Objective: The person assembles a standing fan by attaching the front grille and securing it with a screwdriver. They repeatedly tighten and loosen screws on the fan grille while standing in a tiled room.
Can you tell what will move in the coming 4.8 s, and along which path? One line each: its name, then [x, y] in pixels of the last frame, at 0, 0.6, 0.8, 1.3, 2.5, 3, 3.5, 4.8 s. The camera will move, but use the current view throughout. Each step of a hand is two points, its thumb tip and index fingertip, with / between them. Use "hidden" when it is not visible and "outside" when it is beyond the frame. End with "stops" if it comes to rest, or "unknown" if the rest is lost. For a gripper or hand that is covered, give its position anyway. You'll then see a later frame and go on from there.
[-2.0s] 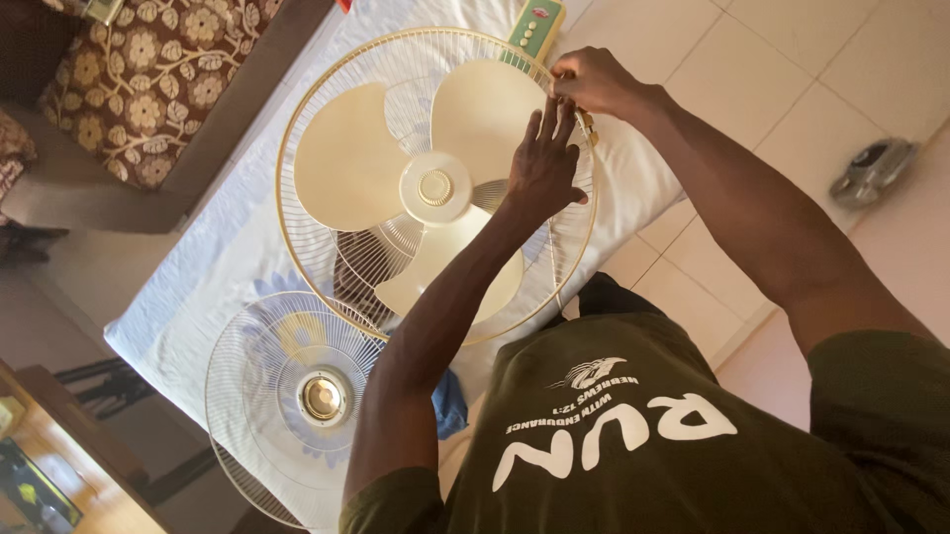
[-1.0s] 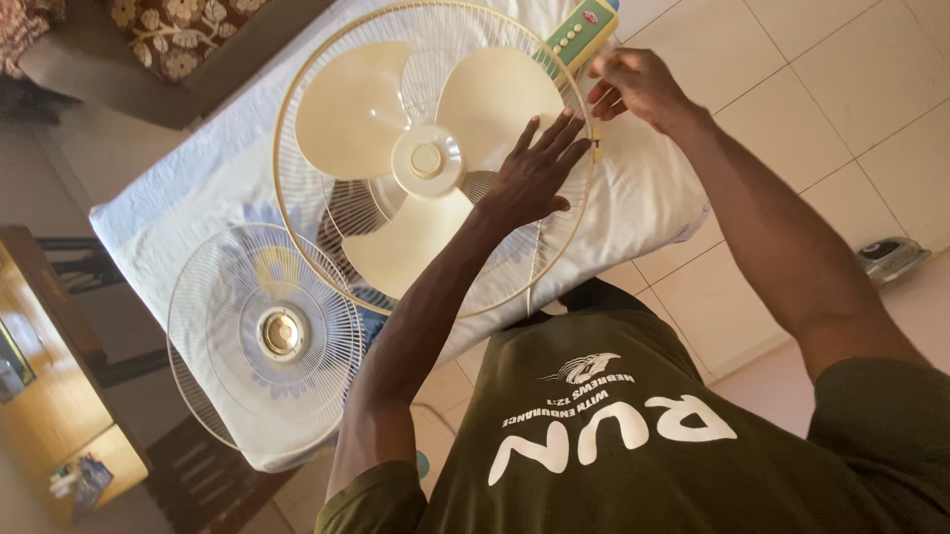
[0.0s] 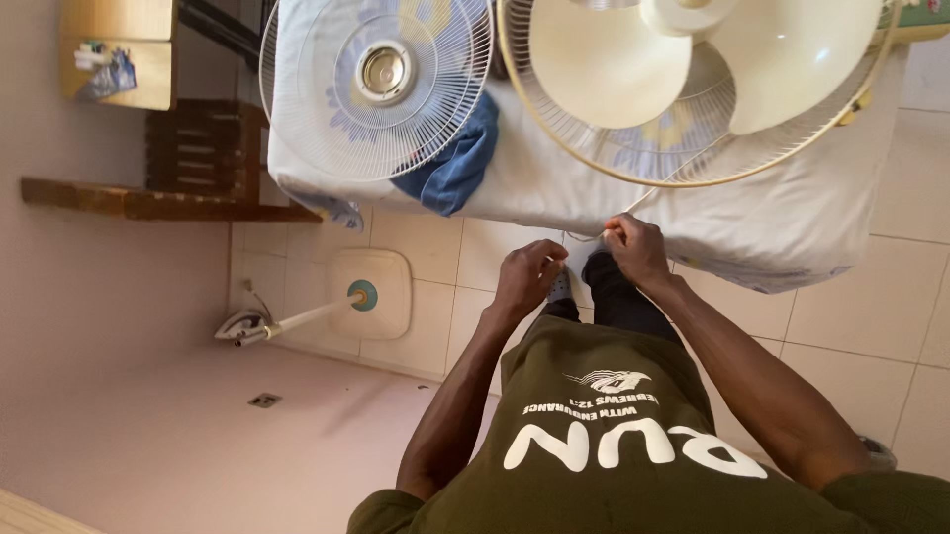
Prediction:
cream fan with green control column: [689, 7] [689, 7] [689, 7] [689, 7] outside outside outside [659, 1]
long screwdriver with red and black handle: hidden hidden [413, 165] [427, 199] [853, 195] [901, 84] [887, 17] outside
left hand: [561, 264]/[561, 256] [414, 184]/[391, 179] [415, 163]/[400, 162] [437, 214]/[420, 234] [661, 170]/[657, 149] [697, 79]/[693, 76] outside [684, 179]/[668, 169]
right hand: [609, 230]/[608, 226] [490, 201]/[488, 183] [468, 207]/[452, 179] [471, 190]/[464, 164] [850, 176]/[832, 156] [913, 54]/[915, 12] outside outside

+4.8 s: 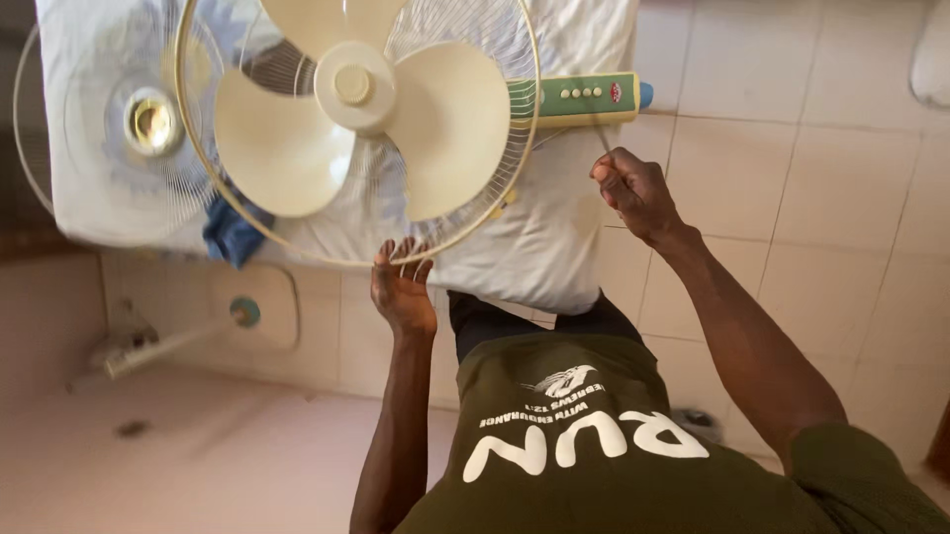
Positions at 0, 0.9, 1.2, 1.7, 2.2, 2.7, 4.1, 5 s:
long screwdriver with red and black handle: [603, 142] [681, 183] [689, 101] [680, 25] [663, 22] [663, 21] [656, 48] [653, 43]
left hand: [379, 259]/[390, 240] [559, 251]/[548, 247] [553, 200]/[530, 209] [536, 171]/[512, 200] [540, 163]/[516, 189] [532, 170]/[499, 215] [523, 179]/[494, 204] [524, 183]/[494, 209]
right hand: [599, 169]/[597, 181] [732, 140]/[719, 135] [738, 45]/[711, 53] outside outside outside outside/[681, 19] outside/[655, 0]

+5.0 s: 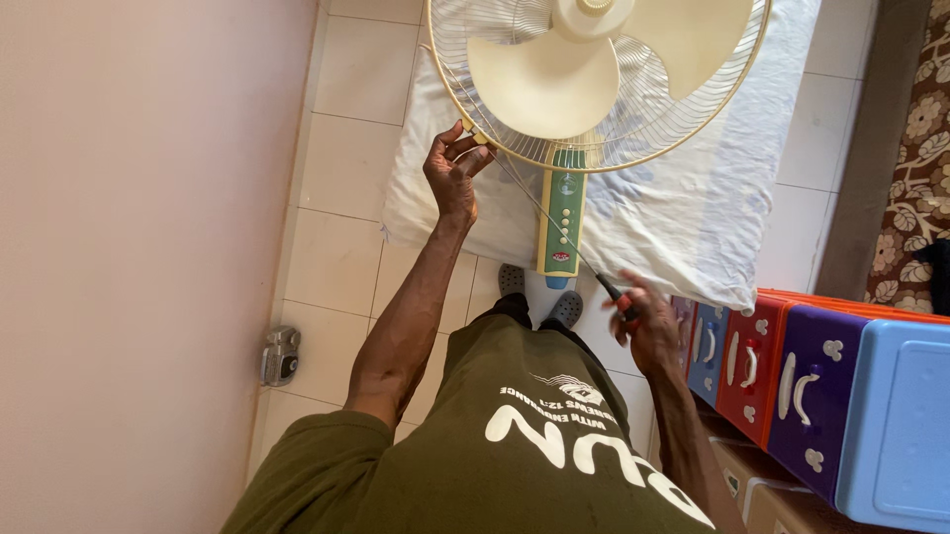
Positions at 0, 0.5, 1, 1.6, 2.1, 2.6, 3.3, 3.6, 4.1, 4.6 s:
cream fan with green control column: [592, 12] [592, 12] [592, 12] [592, 12] outside outside outside outside [586, 8] [583, 13]
long screwdriver with red and black handle: [579, 255] [587, 246] [715, 243] [695, 181] [698, 170] stops
left hand: [483, 151]/[464, 125] [483, 148]/[464, 124] [484, 140]/[465, 124] [482, 136]/[471, 116] [456, 85]/[445, 76] [441, 66]/[436, 64] [438, 66]/[431, 72] [439, 60]/[429, 62] [426, 16]/outside outside
right hand: [634, 293]/[621, 275] [625, 300]/[642, 258] [781, 293]/[782, 278] [732, 208]/[736, 200] [714, 93]/[722, 88] [440, 35]/[441, 39] [441, 43]/[446, 48] [440, 44]/[444, 44] [441, 31]/[441, 37] [448, 31]/outside

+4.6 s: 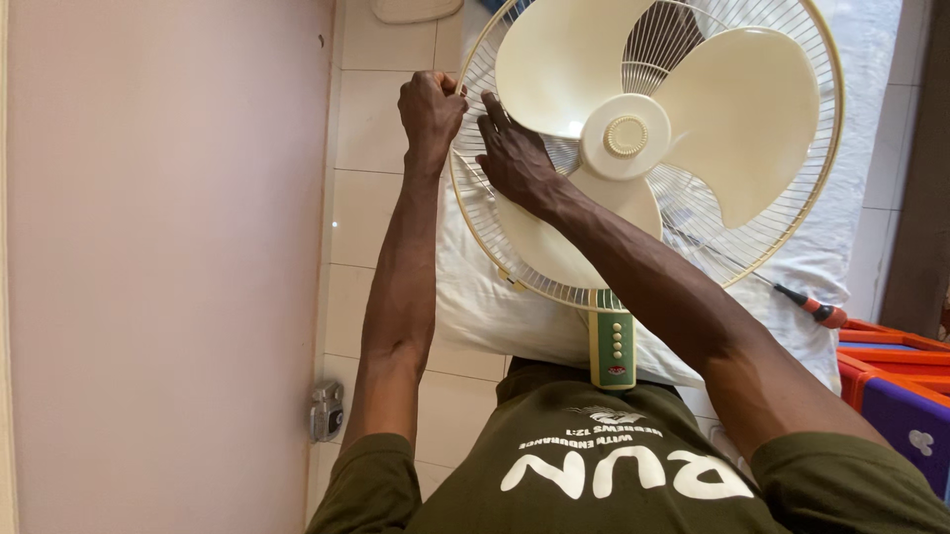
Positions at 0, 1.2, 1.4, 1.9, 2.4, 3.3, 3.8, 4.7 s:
cream fan with green control column: [625, 136] [639, 136] [634, 142] [639, 151] [641, 151] [632, 132] [634, 124] [624, 136]
left hand: [462, 89]/[460, 91] [483, 270]/[481, 264] [571, 315]/[560, 304] [568, 296]/[565, 293] [571, 299]/[561, 294] [626, 326]/[638, 322] [694, 263]/[704, 253] [745, 238]/[739, 237]
right hand: [480, 162]/[485, 115] [512, 221]/[505, 205] [579, 302]/[570, 291] [587, 305]/[570, 298] [585, 309]/[577, 303] [700, 295]/[709, 298] [732, 269]/[737, 277] [780, 263]/[765, 257]

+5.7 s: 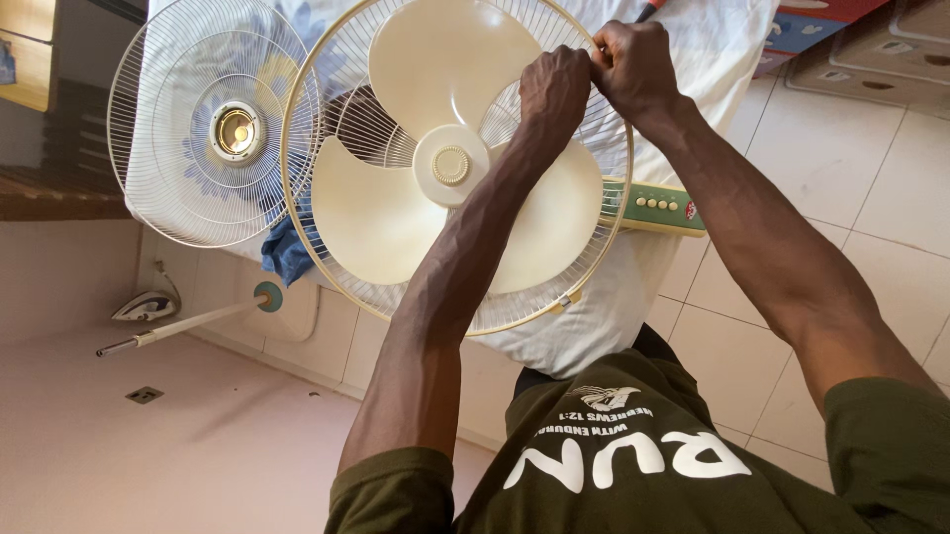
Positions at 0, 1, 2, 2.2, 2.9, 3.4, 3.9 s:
cream fan with green control column: [451, 165] [462, 172] [474, 177] [472, 174] [457, 168] [447, 180] [450, 174]
left hand: [573, 78]/[573, 81] outside [314, 75]/[314, 64] [295, 177]/[293, 172] [356, 291]/[339, 281] [350, 290]/[342, 288] [348, 287]/[339, 277]
right hand: [582, 53]/[596, 55] [516, 1]/outside [540, 14]/[551, 15] [545, 17]/[558, 19] [450, 303]/[449, 293] [396, 348]/[378, 324] [400, 340]/[378, 319]

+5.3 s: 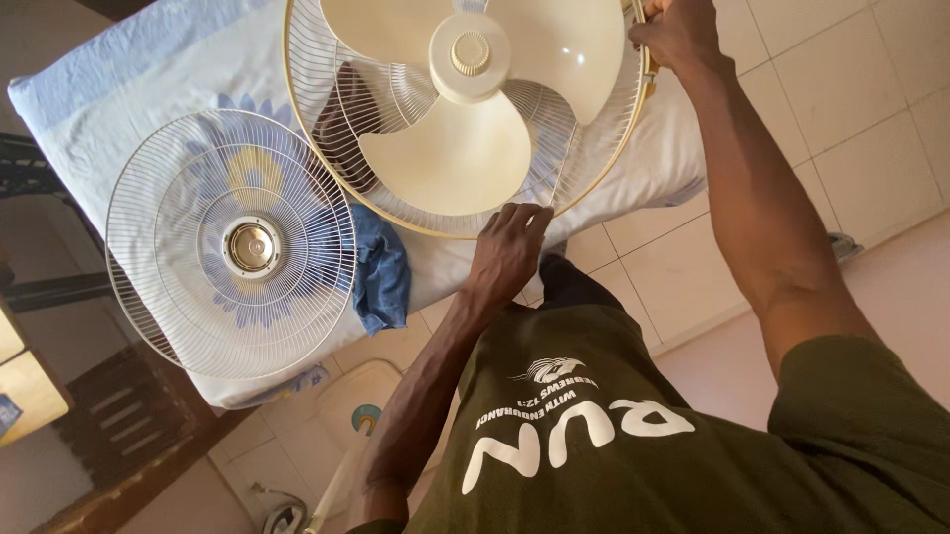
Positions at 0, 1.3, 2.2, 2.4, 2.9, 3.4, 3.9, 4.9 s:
white wire front grille: [252, 246] [251, 245] [34, 238] outside [353, 97] [487, 91] outside [479, 66]
left hand: [537, 237]/[548, 209] [372, 300]/[353, 283] outside outside [262, 388]/[229, 358] [310, 258]/[316, 204] [418, 199]/[411, 162] [396, 251]/[373, 230]
right hand: [634, 35]/[648, 26] [464, 222]/[466, 220] [251, 339]/[232, 275] [264, 291]/[263, 203] [696, 5]/[629, 17] outside/[717, 11] [639, 46]/[594, 71] outside

